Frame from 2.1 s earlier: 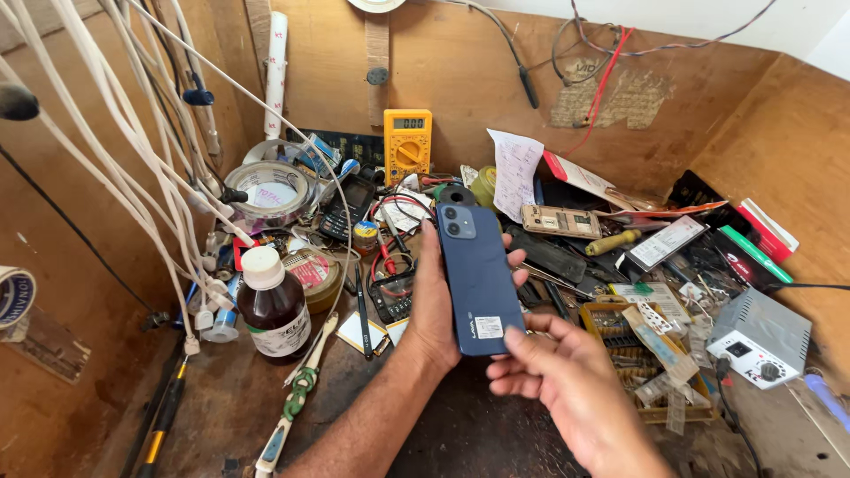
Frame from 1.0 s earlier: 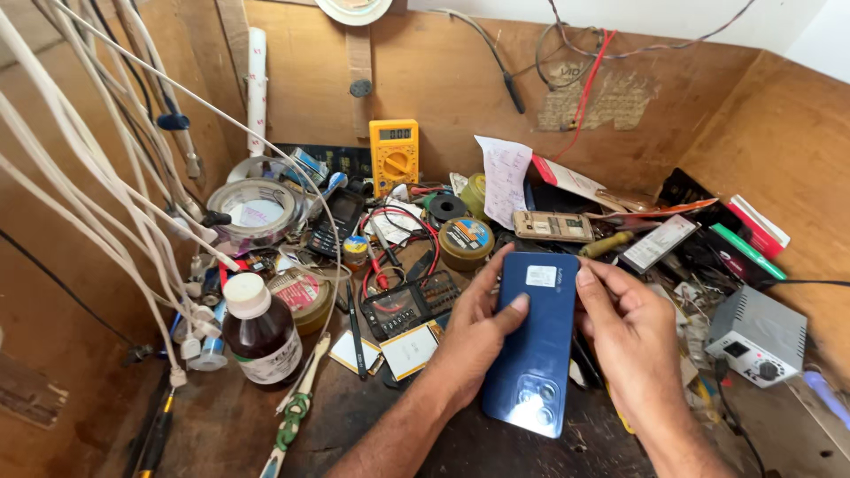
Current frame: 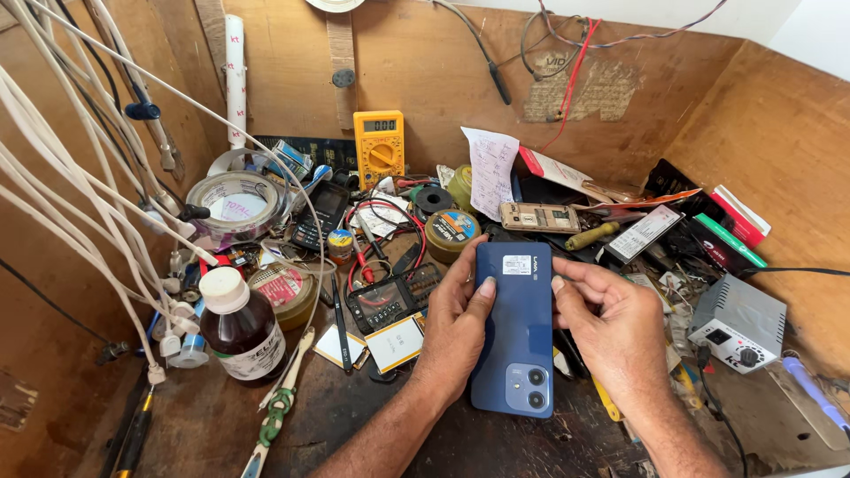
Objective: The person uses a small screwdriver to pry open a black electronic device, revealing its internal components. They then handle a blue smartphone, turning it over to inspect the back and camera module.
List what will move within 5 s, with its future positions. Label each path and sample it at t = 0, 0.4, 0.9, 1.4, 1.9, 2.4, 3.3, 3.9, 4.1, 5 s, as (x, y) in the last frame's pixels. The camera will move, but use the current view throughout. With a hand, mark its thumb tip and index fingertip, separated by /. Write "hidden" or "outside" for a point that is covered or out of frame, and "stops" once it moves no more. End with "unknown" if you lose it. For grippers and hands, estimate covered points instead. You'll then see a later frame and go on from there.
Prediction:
blue smartphone: (513, 328) (511, 326) (512, 328) (512, 332) (514, 335) (512, 334) (516, 335) (517, 339) (517, 341) (516, 349)
left hand: (491, 281)/(484, 237) (489, 283)/(481, 240) (487, 286)/(478, 243) (489, 287)/(485, 250) (489, 289)/(489, 253) (488, 287)/(485, 251) (492, 287)/(485, 247) (493, 291)/(490, 252) (497, 293)/(496, 253) (500, 298)/(501, 260)
right hand: (556, 283)/(546, 261) (549, 277)/(543, 254) (546, 276)/(535, 245) (548, 273)/(536, 247) (547, 270)/(534, 253) (546, 264)/(533, 252) (552, 262)/(540, 251) (557, 261)/(544, 255) (562, 261)/(548, 257) (569, 262)/(558, 264)

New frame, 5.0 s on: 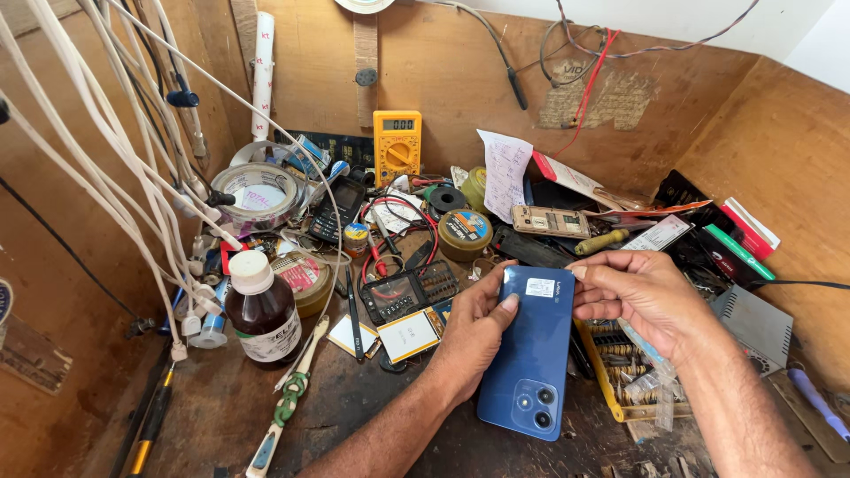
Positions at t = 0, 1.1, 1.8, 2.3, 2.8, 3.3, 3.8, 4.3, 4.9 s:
blue smartphone: (529, 351) (527, 356) (529, 352) (525, 327) (521, 307) (586, 305) (536, 329) (484, 258) (475, 264)
left hand: (515, 299)/(517, 263) (515, 303)/(520, 271) (518, 300)/(520, 265) (504, 281)/(498, 243) (485, 262)/(469, 237) (497, 262)/(514, 280) (506, 264)/(585, 313) (445, 228)/(498, 234) (433, 234)/(488, 233)
right hand: (583, 269)/(572, 271) (584, 272)/(575, 277) (589, 272)/(568, 272) (599, 277)/(574, 280) (551, 344)/(546, 337) (652, 272)/(646, 271) (575, 249)/(562, 245) (526, 312)/(525, 299) (505, 324)/(510, 315)

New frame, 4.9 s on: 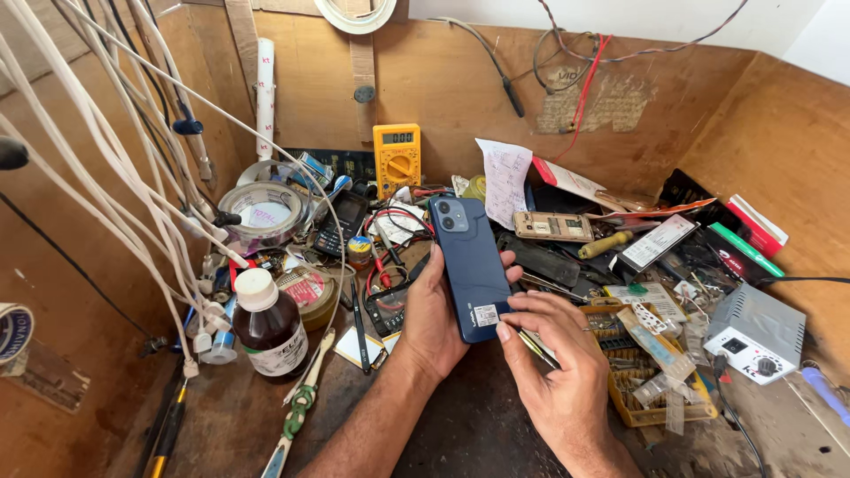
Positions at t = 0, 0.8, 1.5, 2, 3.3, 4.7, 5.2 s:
left hand: (431, 241)/(486, 238) (435, 244)/(487, 242) (437, 248)/(490, 248) (436, 251)/(488, 249) (454, 245)/(477, 250) (453, 246)/(475, 254) (458, 249)/(485, 260)
right hand: (504, 328)/(508, 318) (476, 340)/(501, 348) (476, 341)/(500, 351) (483, 322)/(503, 339) (531, 327)/(522, 328) (526, 319)/(525, 314) (527, 290)/(525, 293)

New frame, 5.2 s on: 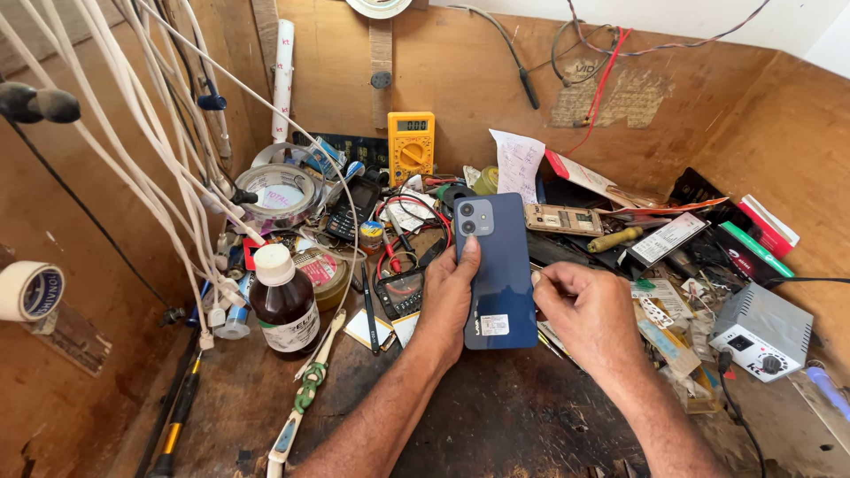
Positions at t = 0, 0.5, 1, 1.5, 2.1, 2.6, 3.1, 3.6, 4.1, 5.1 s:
blue smartphone: (497, 271) (525, 292) (504, 271) (489, 292) (490, 303) stops
left hand: (471, 238)/(497, 251) (497, 252)/(524, 262) (473, 237)/(493, 237) (468, 227)/(467, 216) (473, 234)/(469, 223) (481, 236)/(472, 227) (477, 233)/(472, 228) (477, 234)/(471, 230) (478, 235)/(472, 231) (471, 235)/(465, 231)
right hand: (538, 283)/(536, 286) (551, 276)/(545, 268) (554, 275)/(542, 271) (537, 300)/(528, 291) (548, 327)/(551, 311) (538, 282)/(536, 281) (522, 266)/(521, 273) (519, 263)/(519, 275) (518, 257)/(518, 275) (522, 279)/(524, 291)

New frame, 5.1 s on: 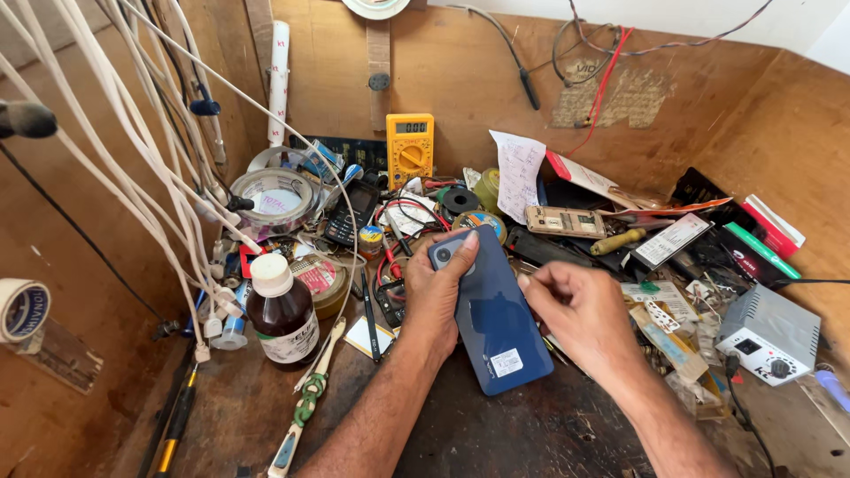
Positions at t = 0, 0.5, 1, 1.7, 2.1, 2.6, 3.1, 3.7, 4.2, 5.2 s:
blue smartphone: (490, 309) (492, 312) (494, 313) (494, 312) (496, 314) (501, 301) (486, 284) (471, 282) stops
left hand: (472, 239)/(466, 236) (473, 240)/(468, 238) (477, 240)/(472, 236) (479, 239)/(475, 234) (483, 241)/(480, 236) (475, 230)/(476, 223) (411, 224)/(486, 221) (407, 231)/(474, 226) (412, 233)/(477, 226) (417, 234)/(473, 220)
right hand: (524, 284)/(527, 295) (553, 346)/(548, 359) (558, 356)/(550, 356) (551, 342)/(548, 331) (537, 305)/(535, 297) (555, 280)/(549, 280) (536, 300)/(522, 300) (495, 352)/(508, 347) (487, 357)/(509, 357) (483, 345)/(505, 349)

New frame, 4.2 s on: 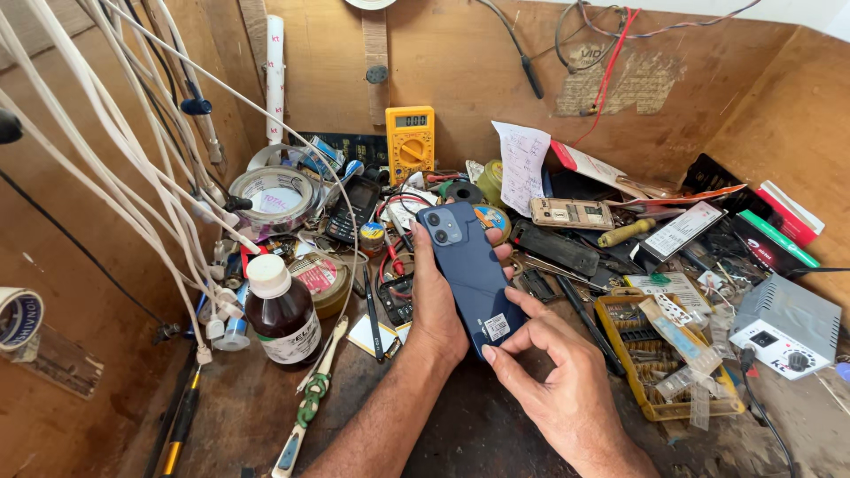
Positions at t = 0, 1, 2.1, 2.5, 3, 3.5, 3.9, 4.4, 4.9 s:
blue smartphone: (471, 280) (475, 283) (475, 284) (479, 287) (482, 287) (481, 288) (485, 294) stops
left hand: (411, 227)/(478, 218) (416, 228)/(474, 212) (418, 228)/(483, 222) (425, 228)/(484, 216) (431, 233)/(484, 215) (431, 233)/(491, 226) (437, 236)/(484, 218) (437, 239)/(498, 234) (436, 241)/(497, 236)
right hand: (490, 354)/(512, 353) (486, 341)/(508, 346) (482, 333)/(509, 345) (475, 315)/(504, 331) (472, 292)/(509, 316) (470, 293)/(509, 324) (476, 303)/(514, 331) (478, 311)/(515, 341) (480, 325)/(516, 353)

